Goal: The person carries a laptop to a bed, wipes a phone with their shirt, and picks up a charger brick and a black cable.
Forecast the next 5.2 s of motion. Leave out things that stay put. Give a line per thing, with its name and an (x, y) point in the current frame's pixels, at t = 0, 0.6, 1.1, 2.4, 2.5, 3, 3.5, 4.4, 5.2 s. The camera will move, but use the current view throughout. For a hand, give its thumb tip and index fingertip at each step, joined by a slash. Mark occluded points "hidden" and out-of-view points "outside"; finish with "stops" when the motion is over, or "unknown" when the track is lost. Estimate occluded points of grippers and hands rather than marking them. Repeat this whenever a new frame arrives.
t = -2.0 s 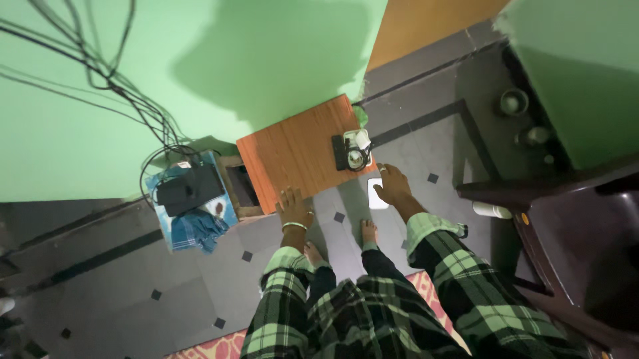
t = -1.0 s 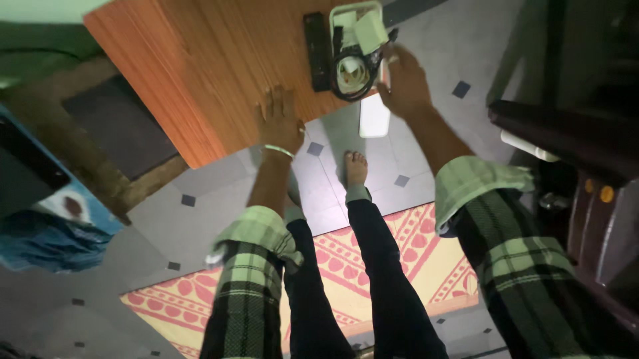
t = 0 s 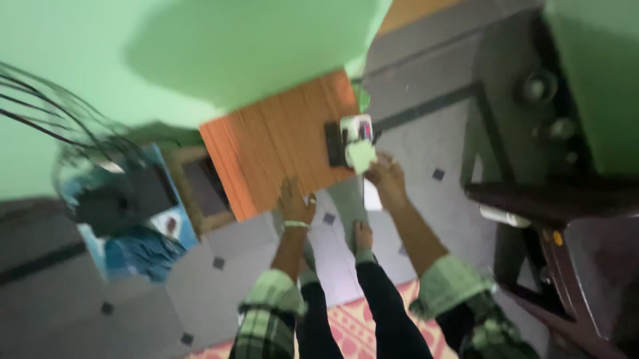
white charger brick: (360, 156) outside outside hidden hidden hidden hidden hidden hidden
left hand: (312, 195)/(293, 176) (279, 250)/(307, 219) outside/(375, 350) unknown
right hand: (373, 165)/(376, 153) (313, 294)/(315, 259) outside unknown

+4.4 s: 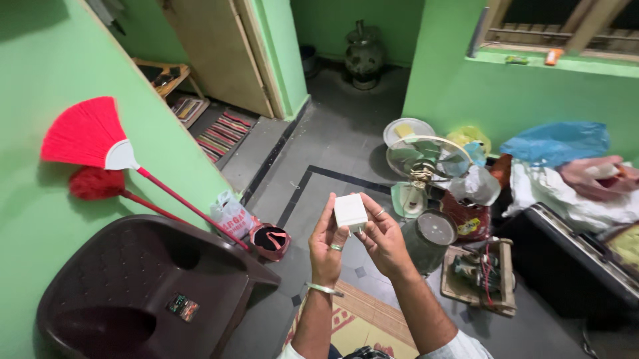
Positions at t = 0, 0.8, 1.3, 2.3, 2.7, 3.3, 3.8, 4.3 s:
white charger brick: (350, 211) (344, 141) (353, 127) (374, 113) (381, 111) (391, 105) stops
left hand: (347, 229)/(332, 198) (343, 148)/(336, 131) (353, 131)/(348, 117) (372, 116)/(361, 101) (381, 126)/(368, 100) (390, 118)/(378, 101) stops
right hand: (368, 223)/(362, 197) (360, 146)/(352, 134) (362, 136)/(361, 124) (384, 127)/(386, 108) (391, 123)/(391, 106) (402, 114)/(405, 92) (406, 113)/(406, 100) (409, 115)/(406, 105)

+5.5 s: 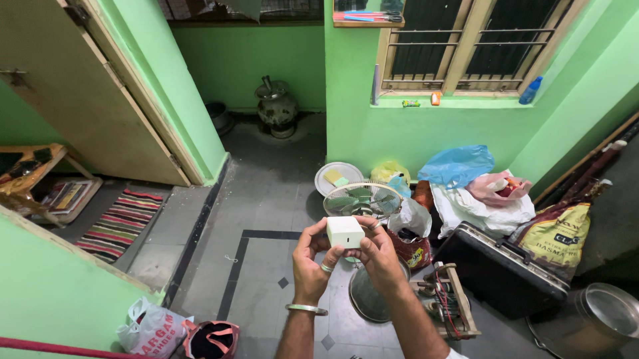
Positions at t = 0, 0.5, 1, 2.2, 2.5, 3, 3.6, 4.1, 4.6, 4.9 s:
white charger brick: (344, 232) (346, 233) (346, 233) (347, 231) (349, 235) (343, 237) (345, 235) (336, 239) (330, 232) (334, 228)
left hand: (344, 248)/(327, 222) (345, 249)/(328, 222) (346, 249)/(329, 222) (347, 246)/(331, 222) (346, 247)/(334, 228) (338, 234)/(344, 235) (328, 231)/(345, 240) (337, 238)/(327, 213) (326, 233)/(305, 210) (334, 236)/(308, 210)
right hand: (367, 241)/(356, 219) (367, 240)/(357, 221) (367, 240)/(358, 222) (369, 236)/(358, 219) (371, 238)/(360, 227) (361, 228)/(351, 230) (365, 228)/(351, 218) (349, 232)/(339, 220) (342, 243)/(335, 224) (352, 231)/(338, 221)

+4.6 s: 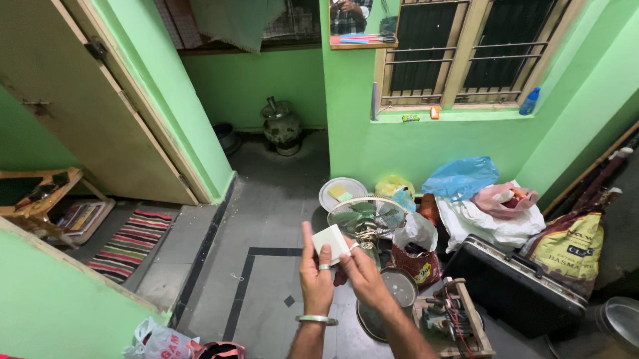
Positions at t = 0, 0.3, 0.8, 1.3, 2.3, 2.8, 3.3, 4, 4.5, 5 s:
white charger brick: (330, 244) (334, 240) (335, 236) (326, 238) (299, 214) (279, 175) (218, 147) (160, 129) (68, 106) outside
left hand: (325, 245)/(305, 223) (334, 248)/(308, 223) (333, 245)/(308, 220) (326, 243)/(312, 223) (300, 227)/(285, 212) (275, 182)/(268, 170) (223, 152)/(208, 152) (169, 135)/(149, 132) (69, 101)/(60, 101) outside
right hand: (342, 254)/(336, 236) (352, 242)/(338, 233) (350, 242)/(341, 231) (334, 257)/(336, 228) (314, 220)/(310, 206) (288, 184)/(279, 186) (231, 141)/(219, 149) (165, 132)/(162, 131) (82, 102)/(76, 110) outside

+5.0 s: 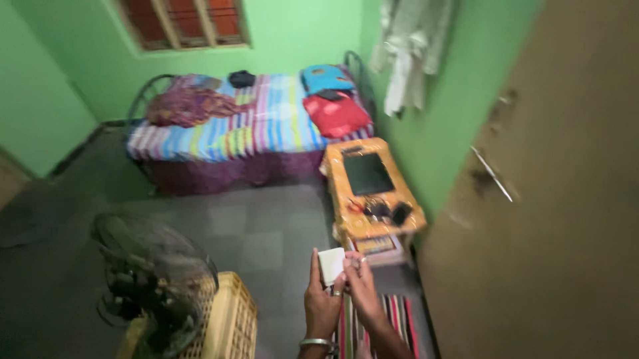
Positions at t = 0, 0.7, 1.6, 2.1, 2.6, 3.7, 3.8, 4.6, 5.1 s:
white charger brick: (332, 265) (313, 146) (334, 122) (358, 146) (373, 154) (371, 155) (370, 154) (381, 148) (376, 140)
left hand: (341, 279)/(314, 253) (320, 151)/(311, 134) (329, 128)/(329, 116) (354, 151)/(357, 144) (368, 162)/(372, 157) (365, 160)/(369, 158) (367, 159)/(370, 155) (364, 167)/(366, 166) (381, 150)/(382, 149)
right hand: (349, 274)/(346, 266) (324, 152)/(315, 158) (338, 131)/(346, 130) (361, 157)/(367, 159) (376, 160)/(379, 161) (366, 161)/(376, 160) (366, 161)/(376, 159) (377, 155)/(386, 153) (380, 150)/(390, 147)

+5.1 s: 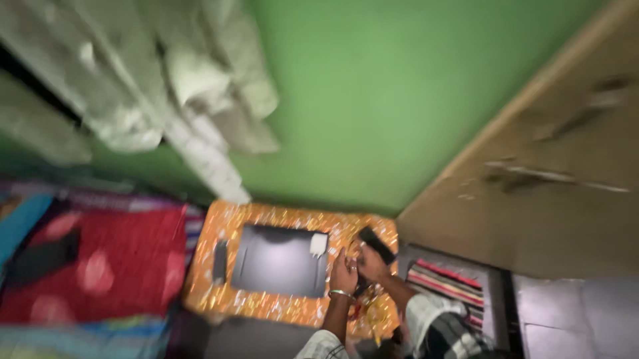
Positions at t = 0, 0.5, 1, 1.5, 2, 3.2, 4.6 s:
left hand: (354, 259)/(342, 247) (563, 315)/(548, 275) outside outside outside unknown
right hand: (351, 259)/(354, 235) (535, 295)/(554, 278) outside outside outside unknown

